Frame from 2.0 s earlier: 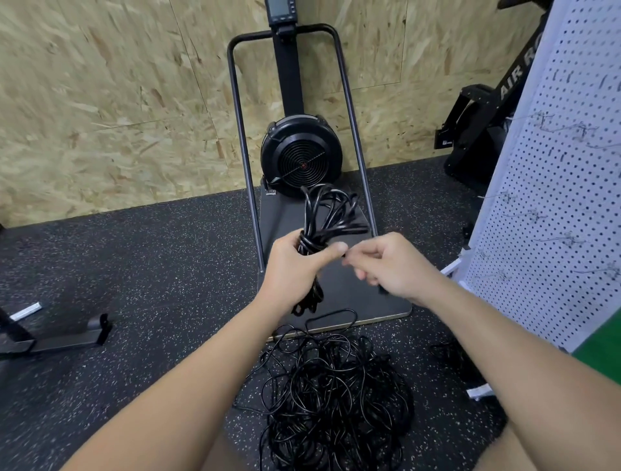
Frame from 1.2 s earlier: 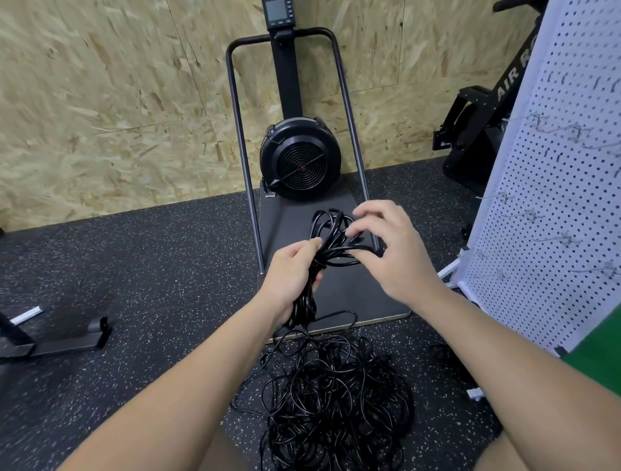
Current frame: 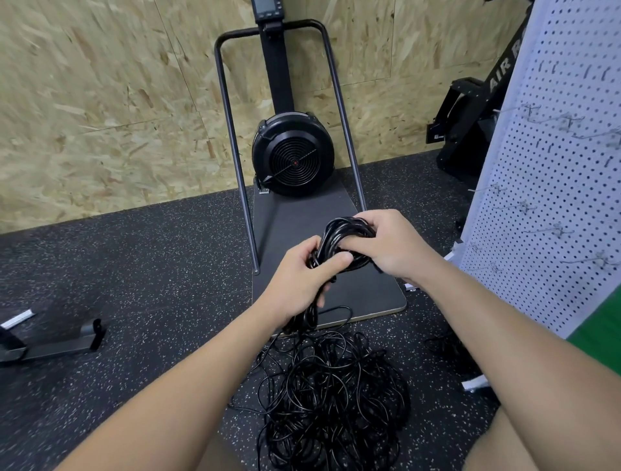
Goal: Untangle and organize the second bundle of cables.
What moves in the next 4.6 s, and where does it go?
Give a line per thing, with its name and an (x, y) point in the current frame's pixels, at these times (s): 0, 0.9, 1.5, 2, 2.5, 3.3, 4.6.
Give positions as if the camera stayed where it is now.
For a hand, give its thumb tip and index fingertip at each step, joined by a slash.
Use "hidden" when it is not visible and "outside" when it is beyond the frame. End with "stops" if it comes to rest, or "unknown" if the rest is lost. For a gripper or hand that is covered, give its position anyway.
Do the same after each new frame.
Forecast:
long bundled black power cord: (322, 267) (323, 273) (315, 269) (297, 261) (317, 269) (334, 263) (319, 263)
left hand: (345, 254)/(332, 263) (343, 264)/(345, 257) (327, 245)/(325, 253) (301, 234)/(300, 244) (327, 245)/(327, 249) (336, 238)/(335, 246) (331, 236)/(333, 250)
right hand: (339, 240)/(344, 241) (353, 248)/(346, 243) (364, 272)/(356, 232) (339, 274)/(331, 269) (340, 228)/(339, 230) (338, 232)/(355, 263) (355, 215)/(331, 222)

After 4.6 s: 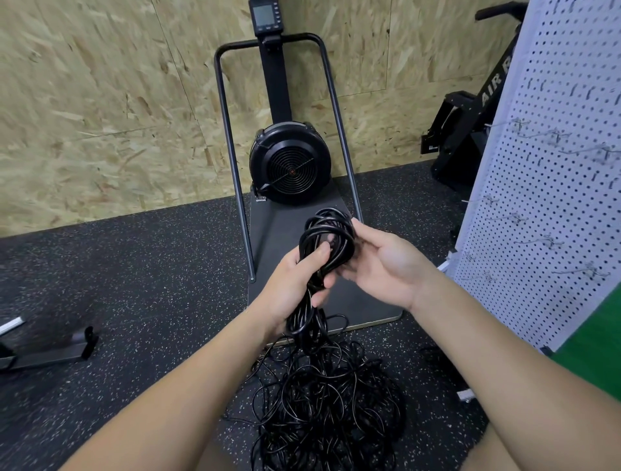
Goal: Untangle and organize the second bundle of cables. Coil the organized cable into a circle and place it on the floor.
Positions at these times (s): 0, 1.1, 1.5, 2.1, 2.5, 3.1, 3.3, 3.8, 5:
long bundled black power cord: (316, 272) (344, 313) (342, 315) (341, 304) (343, 304) (353, 306) (354, 302) (356, 301) (445, 339)
left hand: (328, 246)/(330, 260) (373, 329)/(361, 323) (365, 329)/(358, 313) (358, 299)/(367, 300) (373, 297)/(363, 312) (372, 329)/(373, 307) (366, 318)/(367, 295) (366, 320)/(365, 308) (444, 326)/(442, 315)
right hand: (351, 225)/(328, 231) (394, 226)/(389, 215) (380, 203)/(378, 196) (342, 238)/(327, 258) (369, 223)/(355, 233) (398, 222)/(385, 230) (404, 220)/(391, 237) (397, 226)/(396, 245) (447, 319)/(442, 311)

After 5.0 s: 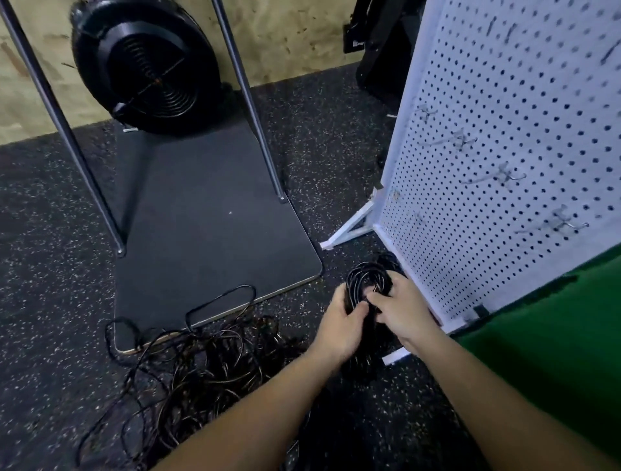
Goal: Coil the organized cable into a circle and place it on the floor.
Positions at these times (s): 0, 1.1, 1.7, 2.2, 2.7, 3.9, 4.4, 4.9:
long bundled black power cord: (367, 316) (326, 314) stops
short black power cord: hidden hidden hidden hidden (112, 300) outside outside outside
left hand: (364, 303)/(362, 286) (316, 289)/(324, 281) (193, 345)/(202, 345) (183, 398)/(200, 364) (122, 312)/(117, 325) outside outside (105, 349)/(83, 346)
right hand: (368, 292)/(363, 282) (336, 282)/(347, 288) (202, 348)/(200, 359) (230, 410)/(226, 379) (129, 303)/(140, 315) (49, 352)/(45, 400) (70, 301)/(80, 275) outside/(9, 223)

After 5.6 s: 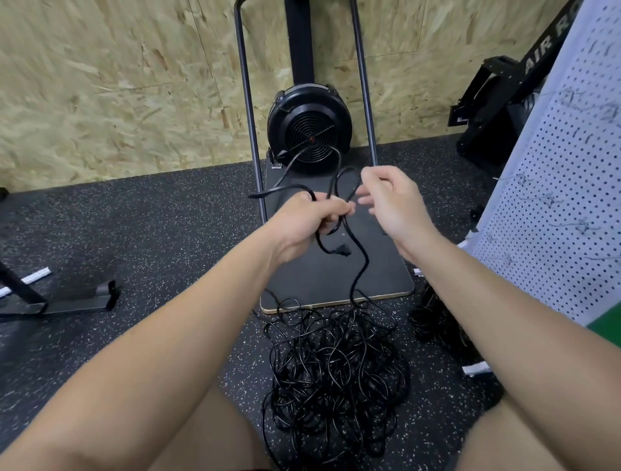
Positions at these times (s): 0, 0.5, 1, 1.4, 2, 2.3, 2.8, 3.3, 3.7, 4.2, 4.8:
short black power cord: (328, 202) (284, 115) (277, 144) (295, 170) (310, 232) (305, 248) (301, 249) (318, 258) (329, 236) (301, 237) (329, 226)
left hand: (348, 213)/(350, 216) (291, 81)/(292, 77) (263, 110)/(283, 123) (289, 179)/(295, 192) (317, 219)/(329, 230) (317, 238)/(325, 244) (305, 224)/(315, 246) (317, 243)/(317, 264) (321, 211)/(324, 224) (267, 189)/(278, 183) (322, 213)/(333, 230)
right hand: (369, 169)/(361, 178) (329, 300)/(324, 263) (351, 226)/(349, 236) (350, 163)/(345, 184) (322, 232)/(327, 225) (318, 254)/(318, 248) (318, 253)/(317, 262) (327, 231)/(326, 243) (333, 204)/(328, 217) (313, 253)/(312, 259) (323, 235)/(335, 222)

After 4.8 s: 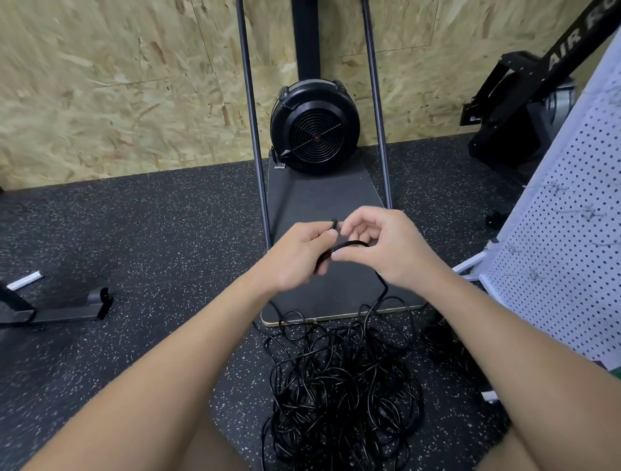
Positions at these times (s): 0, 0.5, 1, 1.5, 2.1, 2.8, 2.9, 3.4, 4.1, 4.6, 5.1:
short black power cord: (342, 247) (340, 233) (295, 221) (296, 250) (335, 263) (288, 223) (284, 229) (328, 252) (324, 244) (338, 231) (256, 211)
left hand: (333, 230)/(346, 252) (327, 209)/(363, 223) (258, 184)/(284, 181) (293, 223)/(300, 212) (337, 228)/(344, 265) (269, 195)/(295, 198) (271, 199)/(293, 198) (338, 238)/(348, 260) (316, 216)/(322, 233) (331, 207)/(345, 217) (234, 188)/(254, 182)
right hand: (335, 258)/(349, 243) (354, 229)/(358, 241) (332, 281)/(334, 285) (326, 261)/(322, 267) (342, 235)/(350, 235) (336, 277)/(338, 276) (336, 272)/(337, 275) (325, 263)/(357, 244) (381, 241)/(378, 249) (353, 242)/(349, 271) (351, 273)/(354, 277)

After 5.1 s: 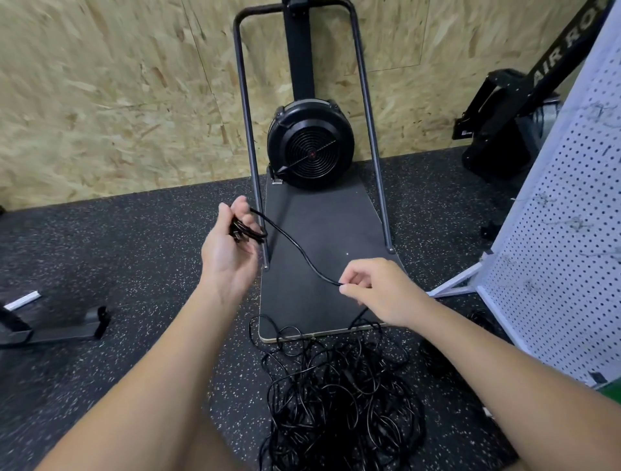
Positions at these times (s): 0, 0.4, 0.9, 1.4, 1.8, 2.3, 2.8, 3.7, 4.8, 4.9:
short black power cord: (249, 228) (324, 262) (338, 257) (273, 232) (285, 245) (330, 270) (325, 253) (307, 239) (342, 271) (342, 261)
left hand: (227, 207)/(247, 201) (330, 244)/(346, 253) (321, 226)/(330, 248) (256, 211)/(261, 220) (286, 228)/(290, 228) (342, 249)/(340, 278) (315, 230)/(321, 243) (318, 228)/(325, 226) (338, 248)/(335, 267) (334, 236)/(334, 257)
right hand: (343, 288)/(346, 292) (351, 248)/(350, 264) (357, 231)/(361, 265) (356, 283)/(357, 278) (336, 280)/(335, 284) (338, 260)/(361, 242) (359, 252)/(370, 253) (334, 265)/(343, 281) (354, 252)/(341, 246) (350, 245)/(333, 241)

